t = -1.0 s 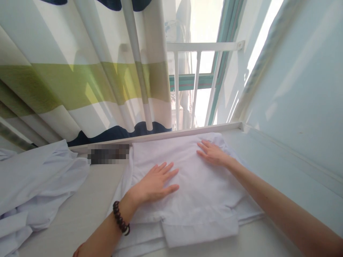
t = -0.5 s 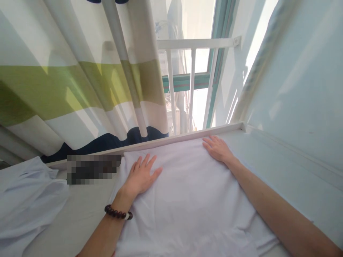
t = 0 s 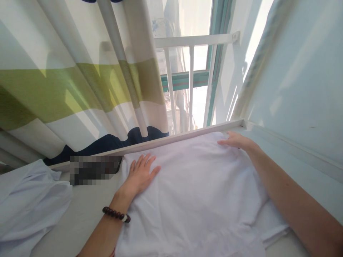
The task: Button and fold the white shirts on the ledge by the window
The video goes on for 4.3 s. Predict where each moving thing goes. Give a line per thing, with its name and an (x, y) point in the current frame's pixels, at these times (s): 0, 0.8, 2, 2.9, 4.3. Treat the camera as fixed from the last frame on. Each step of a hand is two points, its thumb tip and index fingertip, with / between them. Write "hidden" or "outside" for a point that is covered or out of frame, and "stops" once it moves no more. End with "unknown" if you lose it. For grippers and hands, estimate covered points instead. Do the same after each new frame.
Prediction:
white folded shirt: (190, 198) (192, 198) (193, 202) (193, 199) (207, 185)
left hand: (157, 166)/(154, 158) (158, 171)/(153, 160) (162, 170)/(163, 163) (225, 138)/(222, 151) (212, 129)/(214, 131)
right hand: (217, 142)/(224, 136) (219, 147)/(217, 144) (238, 169)/(222, 156) (228, 176)/(235, 181) (262, 171)/(254, 167)

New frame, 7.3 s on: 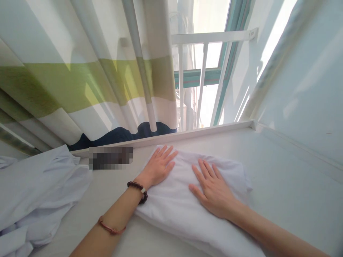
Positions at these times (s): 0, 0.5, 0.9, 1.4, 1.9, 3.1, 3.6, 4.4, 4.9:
white folded shirt: (193, 200) (193, 188) (188, 189) (188, 189) (187, 193) (181, 188) (182, 189) (184, 190) (184, 191)
left hand: (174, 162)/(178, 152) (166, 210)/(170, 187) (170, 158)/(168, 149) (158, 165)/(154, 153) (173, 168)/(169, 157) (136, 191)/(145, 170) (138, 181)/(143, 170) (136, 181)/(143, 171) (132, 183)/(135, 169)
right hand: (188, 184)/(191, 166) (189, 170)/(187, 157) (188, 154)/(190, 145) (200, 150)/(204, 141) (188, 161)/(193, 149) (197, 255)/(175, 219) (192, 200)/(194, 210) outside/(176, 253) outside/(158, 250)

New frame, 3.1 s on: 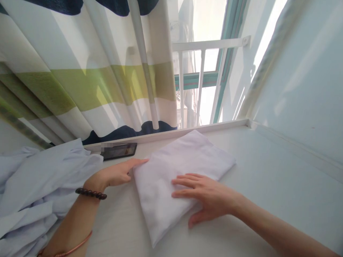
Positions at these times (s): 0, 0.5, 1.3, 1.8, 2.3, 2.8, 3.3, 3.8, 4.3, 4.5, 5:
white folded shirt: (180, 175) (180, 175) (181, 175) (182, 177) (179, 178) (176, 178) (175, 180) (180, 182) (178, 187) (180, 186) (188, 182)
left hand: (140, 176)/(148, 160) (142, 168)/(147, 160) (140, 169)/(146, 162) (137, 170)/(140, 159) (135, 168)/(139, 162) (135, 169)/(143, 162) (129, 173)/(140, 162) (165, 172)/(164, 160) unknown
right hand: (191, 222)/(173, 196) (188, 179)/(189, 188) (187, 220)/(173, 214) (167, 228)/(159, 217) (173, 215)/(165, 213) (186, 217)/(178, 218) (174, 225)/(169, 212) (182, 163)/(182, 152) (179, 155)/(179, 147) (181, 152)/(182, 145) (203, 145)/(203, 147)

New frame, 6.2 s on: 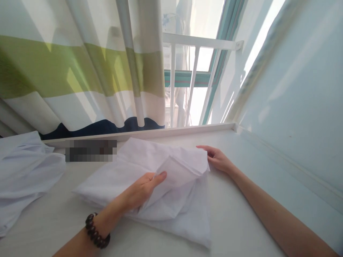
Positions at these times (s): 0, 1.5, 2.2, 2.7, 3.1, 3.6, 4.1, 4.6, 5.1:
left hand: (167, 172)/(170, 189) (173, 207)/(169, 215) (169, 219)/(173, 223) (167, 203)/(164, 206) (166, 198)/(166, 201) (180, 224)/(204, 208) (178, 219)/(191, 213) (194, 193)/(192, 173) (192, 240)/(194, 191)
right hand: (201, 155)/(196, 148) (202, 159)/(195, 155) (203, 158)/(198, 156) (208, 168)/(196, 156) (203, 163)/(196, 159) (206, 157)/(211, 159) (205, 159)/(202, 158) (203, 150)/(198, 149) (193, 158)/(192, 150)

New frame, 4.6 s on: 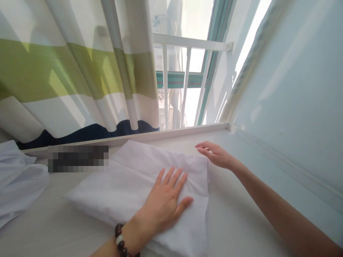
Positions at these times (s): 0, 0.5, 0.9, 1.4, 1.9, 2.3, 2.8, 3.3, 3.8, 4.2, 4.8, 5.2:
white folded shirt: (150, 189) (150, 189) (150, 189) (150, 189) (150, 189) (150, 189) (164, 203) (176, 208) (183, 201) (202, 185) (230, 178) (248, 165)
left hand: (191, 197)/(188, 176) (191, 249)/(191, 196) outside/(207, 241) outside/(201, 248) (171, 214)/(182, 195) (137, 167)/(141, 156) (123, 197)/(126, 176) (137, 165)/(134, 149) (133, 174)/(122, 157) (135, 168)/(137, 154) (142, 165)/(145, 157) (143, 165)/(145, 157)
right hand: (198, 152)/(193, 151) (189, 160)/(187, 152) (182, 165)/(181, 154) (173, 175)/(171, 161) (173, 177)/(171, 161) (173, 175)/(171, 160) (191, 165)/(192, 165) (183, 172)/(193, 176) (185, 159)/(192, 164) (203, 148)/(205, 149) (194, 151)/(197, 143) (213, 142)/(215, 137)

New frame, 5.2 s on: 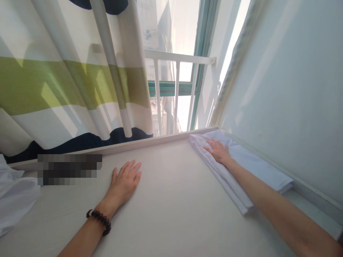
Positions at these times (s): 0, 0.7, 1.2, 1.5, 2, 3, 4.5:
right hand: (204, 146)/(206, 141) (199, 164)/(202, 151) (186, 148)/(190, 139) (203, 142)/(204, 136) (219, 147)/(224, 142) (156, 174)/(160, 162) (150, 186)/(149, 179)

